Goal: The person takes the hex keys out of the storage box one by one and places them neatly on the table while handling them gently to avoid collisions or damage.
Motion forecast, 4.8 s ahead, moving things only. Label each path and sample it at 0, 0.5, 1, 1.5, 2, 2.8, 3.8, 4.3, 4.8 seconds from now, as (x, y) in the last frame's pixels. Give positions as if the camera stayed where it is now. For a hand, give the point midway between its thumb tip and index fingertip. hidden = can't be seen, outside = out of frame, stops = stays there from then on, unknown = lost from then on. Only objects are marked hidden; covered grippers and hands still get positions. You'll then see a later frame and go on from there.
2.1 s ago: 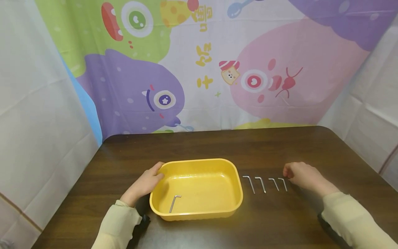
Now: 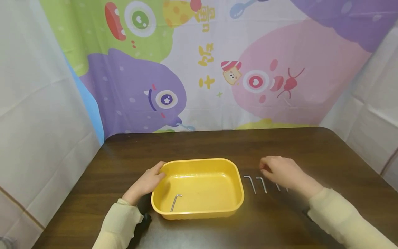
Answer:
silver L-shaped hex key: (175, 202) (175, 202) (175, 202) (175, 202) (175, 202) (175, 202) (175, 202) (180, 203) (187, 203)
right hand: (258, 169) (234, 168) (218, 171) (202, 177) (196, 180) (182, 180) (179, 191) (180, 189) (187, 188)

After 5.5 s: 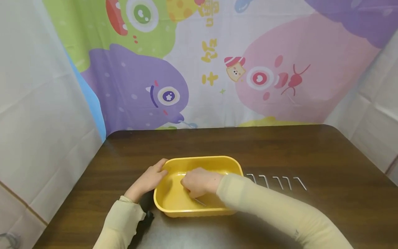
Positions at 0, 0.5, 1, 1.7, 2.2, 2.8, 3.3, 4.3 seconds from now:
silver L-shaped hex key: (198, 201) hidden hidden (208, 183) (206, 176) (213, 167) (222, 162) (261, 166)
right hand: (190, 188) (192, 187) (193, 186) (197, 175) (203, 165) (214, 161) (221, 155) (253, 156)

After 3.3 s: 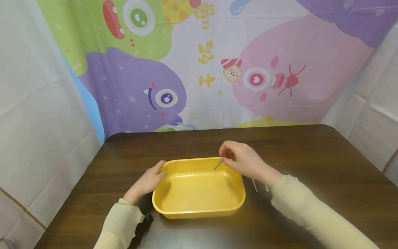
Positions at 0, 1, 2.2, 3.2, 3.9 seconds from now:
silver L-shaped hex key: (220, 163) (259, 167) (304, 179) (313, 186) (313, 187)
right hand: (219, 156) (251, 157) (287, 167) (296, 175) (295, 175)

